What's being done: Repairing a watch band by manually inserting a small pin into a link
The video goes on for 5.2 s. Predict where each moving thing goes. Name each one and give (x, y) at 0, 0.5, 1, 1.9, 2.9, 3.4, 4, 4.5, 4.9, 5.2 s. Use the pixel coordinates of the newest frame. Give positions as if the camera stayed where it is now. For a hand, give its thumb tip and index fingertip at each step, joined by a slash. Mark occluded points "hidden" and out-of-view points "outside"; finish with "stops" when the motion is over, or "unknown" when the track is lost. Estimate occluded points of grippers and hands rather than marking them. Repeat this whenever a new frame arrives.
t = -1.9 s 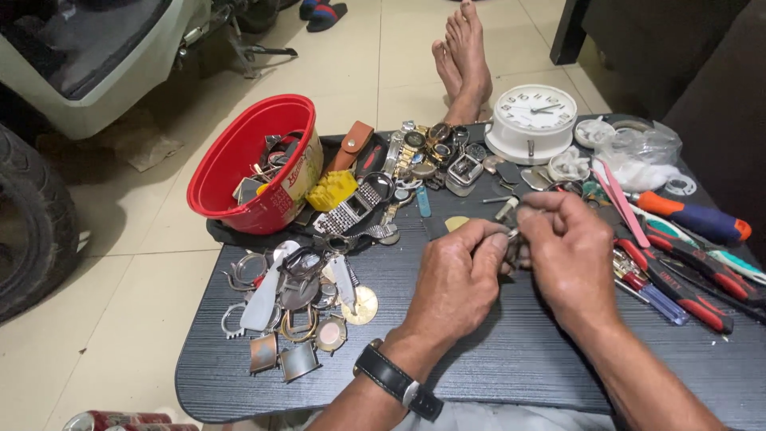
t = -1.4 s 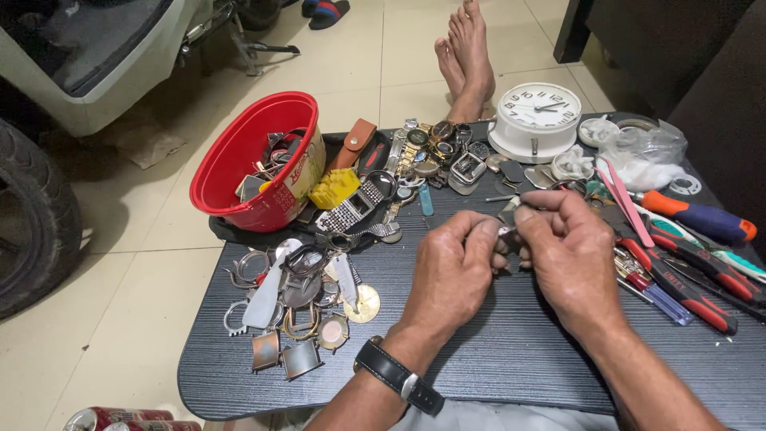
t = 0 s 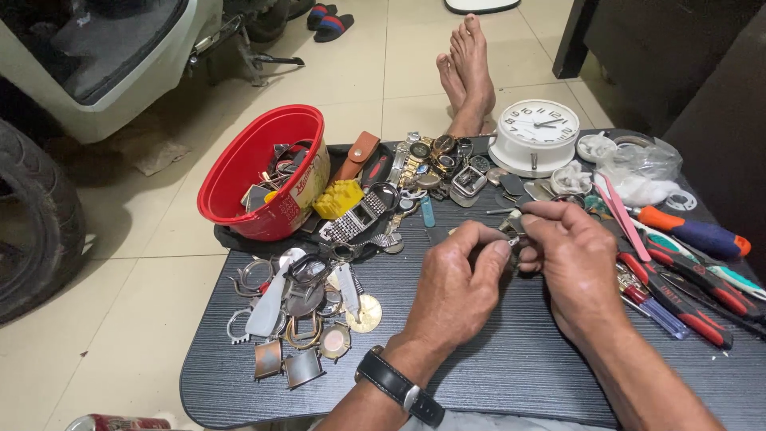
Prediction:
silver ring-shaped watch case: (512, 242) (500, 234) (494, 235) (493, 231) (498, 245) (513, 251) (503, 249) (511, 254) (502, 249) (498, 248)
small grey sandpaper piece: (521, 237) (517, 234) (519, 223) (515, 231) (508, 247) hidden hidden hidden (507, 251) (505, 250)
left hand: (500, 249)/(509, 248) (499, 253)/(490, 223) (480, 237)/(488, 227) (485, 241)/(484, 218) (488, 239)/(484, 245) (494, 243)/(504, 247) (485, 244)/(490, 244) (494, 247)/(494, 259) (488, 243)/(491, 247) (483, 241)/(485, 241)
right hand: (527, 220)/(524, 205) (529, 232)/(519, 216) (530, 229)/(532, 215) (518, 230)/(518, 232) (511, 235)/(515, 226) (522, 219)/(533, 208) (516, 235)/(522, 218) (522, 231)/(525, 217) (519, 231)/(513, 215) (514, 244)/(510, 216)

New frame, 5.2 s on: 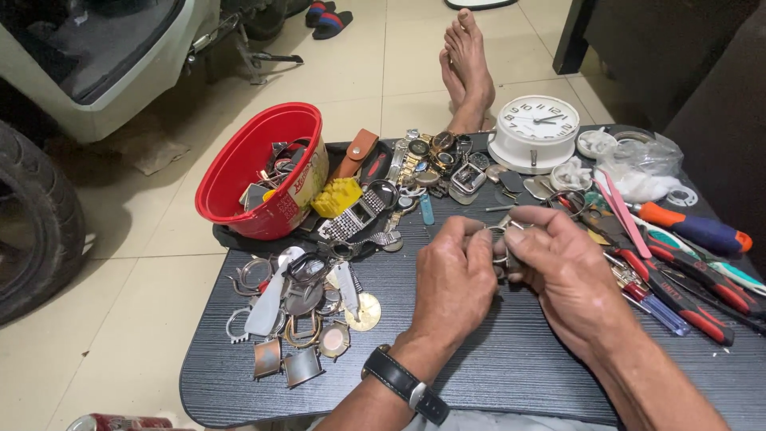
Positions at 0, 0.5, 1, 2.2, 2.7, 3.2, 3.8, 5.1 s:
silver ring-shaped watch case: (498, 244) (514, 251) (508, 248) (525, 259) (503, 246) (496, 242) (501, 240) (511, 253)
small grey sandpaper piece: (505, 247) (519, 250) (511, 249) (528, 257) (507, 248) (500, 246) (505, 244) (521, 249)
left hand: (483, 238)/(485, 238) (494, 244)/(498, 242) (495, 242)/(503, 240) (510, 250)/(514, 254) (488, 239)/(490, 234) (485, 234)/(486, 231) (487, 234)/(482, 237) (495, 246)/(500, 244)
right hand: (514, 241)/(510, 213) (522, 218)/(523, 206) (520, 227)/(512, 216) (523, 223)/(512, 213) (516, 227)/(519, 211) (515, 234)/(516, 210) (520, 230)/(520, 209) (522, 233)/(509, 218)

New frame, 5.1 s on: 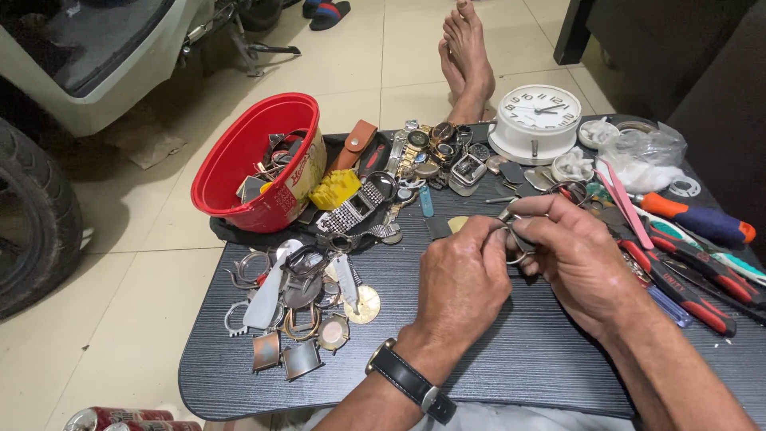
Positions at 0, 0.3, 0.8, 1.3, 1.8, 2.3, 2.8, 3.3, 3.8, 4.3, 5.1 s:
silver ring-shaped watch case: (512, 245) (517, 249) (510, 244) (501, 236) (507, 232) (514, 237) (495, 230) (504, 232) (511, 241) (508, 239) (501, 234)
small grey sandpaper piece: (522, 241) (521, 245) (515, 239) (520, 234) (525, 231) (529, 225) (513, 233) (513, 235) (516, 238) (512, 236) (507, 232)
left hand: (496, 238)/(501, 236) (503, 241)/(505, 239) (495, 236)/(500, 234) (483, 230)/(487, 232) (492, 227)/(492, 231) (497, 231)/(495, 239) (479, 226)/(480, 232) (485, 233)/(489, 237) (489, 239)/(491, 244) (492, 234)/(496, 229) (485, 231)/(488, 230)
right hand: (523, 225)/(510, 209) (522, 218)/(519, 201) (525, 216)/(516, 201) (524, 220)/(518, 199) (530, 218)/(523, 201) (531, 209)/(530, 199) (519, 221)/(518, 199) (521, 220)/(516, 206) (525, 211)/(526, 198) (523, 213)/(522, 194) (522, 217)/(519, 200)

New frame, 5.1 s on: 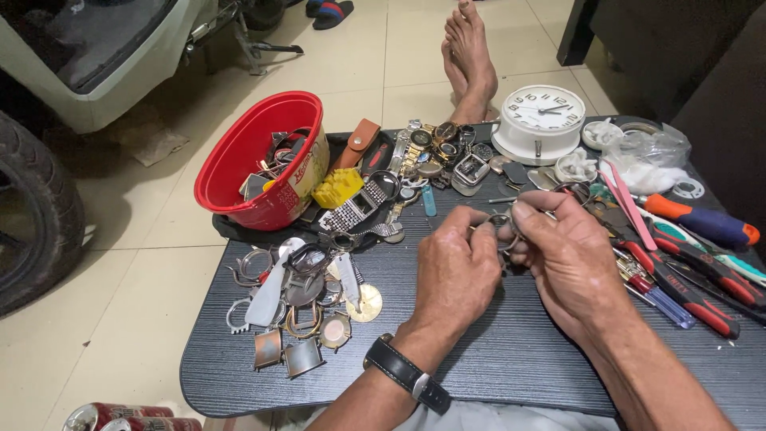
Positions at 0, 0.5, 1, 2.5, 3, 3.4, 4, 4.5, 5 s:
left hand: (485, 230)/(489, 229) (493, 236)/(496, 231) (492, 229)/(493, 228) (483, 224)/(485, 224) (489, 229)/(489, 227) (486, 238)/(489, 233) (483, 235)/(489, 232) (493, 226)/(496, 220) (498, 224)/(508, 228)
right hand: (523, 216)/(520, 199) (524, 223)/(517, 205) (531, 212)/(526, 197) (522, 217)/(514, 203) (527, 209)/(520, 198) (505, 220)/(504, 212) (510, 217)/(503, 210) (527, 217)/(520, 201) (520, 213)/(517, 206)

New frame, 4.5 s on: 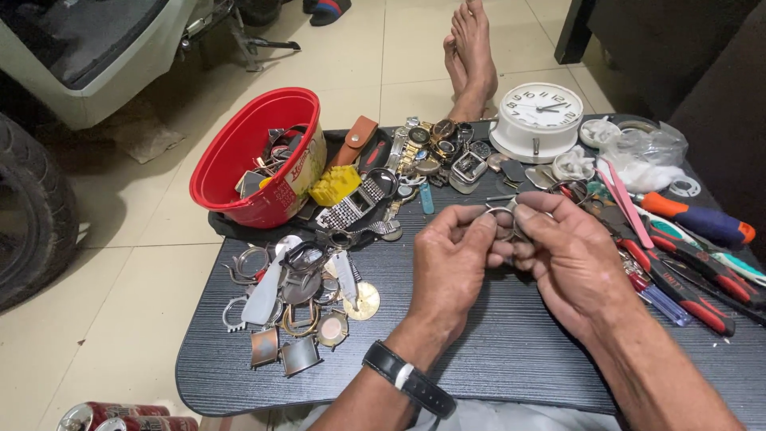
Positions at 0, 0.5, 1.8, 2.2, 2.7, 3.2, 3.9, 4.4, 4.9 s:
left hand: (492, 222)/(495, 216) (497, 219)/(507, 224) (492, 219)/(506, 231) (478, 208)/(492, 216) (494, 211)/(506, 226) (489, 218)/(508, 229) (492, 219)/(508, 229) (476, 210)/(493, 220) (478, 206)/(492, 216)
right hand: (526, 213)/(519, 197) (519, 209)/(516, 202) (515, 204)/(520, 189) (521, 210)/(513, 194) (531, 203)/(528, 192) (512, 205)/(511, 203) (516, 205)/(520, 207) (518, 214)/(517, 189) (524, 206)/(522, 191)

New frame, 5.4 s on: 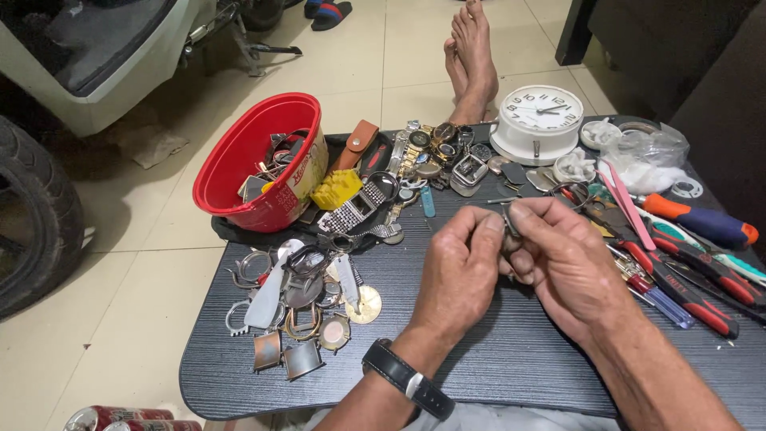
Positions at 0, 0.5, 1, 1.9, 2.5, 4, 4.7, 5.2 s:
small grey sandpaper piece: (512, 226) (506, 233) (500, 240) (502, 244) (516, 237) hidden hidden hidden
left hand: (493, 221)/(508, 231) (477, 219)/(496, 232) (477, 217)/(491, 229) (483, 227)/(498, 234) (500, 219)/(506, 232) (485, 210)/(496, 234) (488, 219)/(501, 239) (487, 217)/(500, 238)
right hand: (518, 209)/(511, 207) (513, 215)/(510, 198) (504, 222)/(508, 214) (501, 224)/(502, 207) (516, 212)/(508, 210) (518, 212)/(510, 203) (514, 220)/(503, 212) (519, 221)/(513, 211)

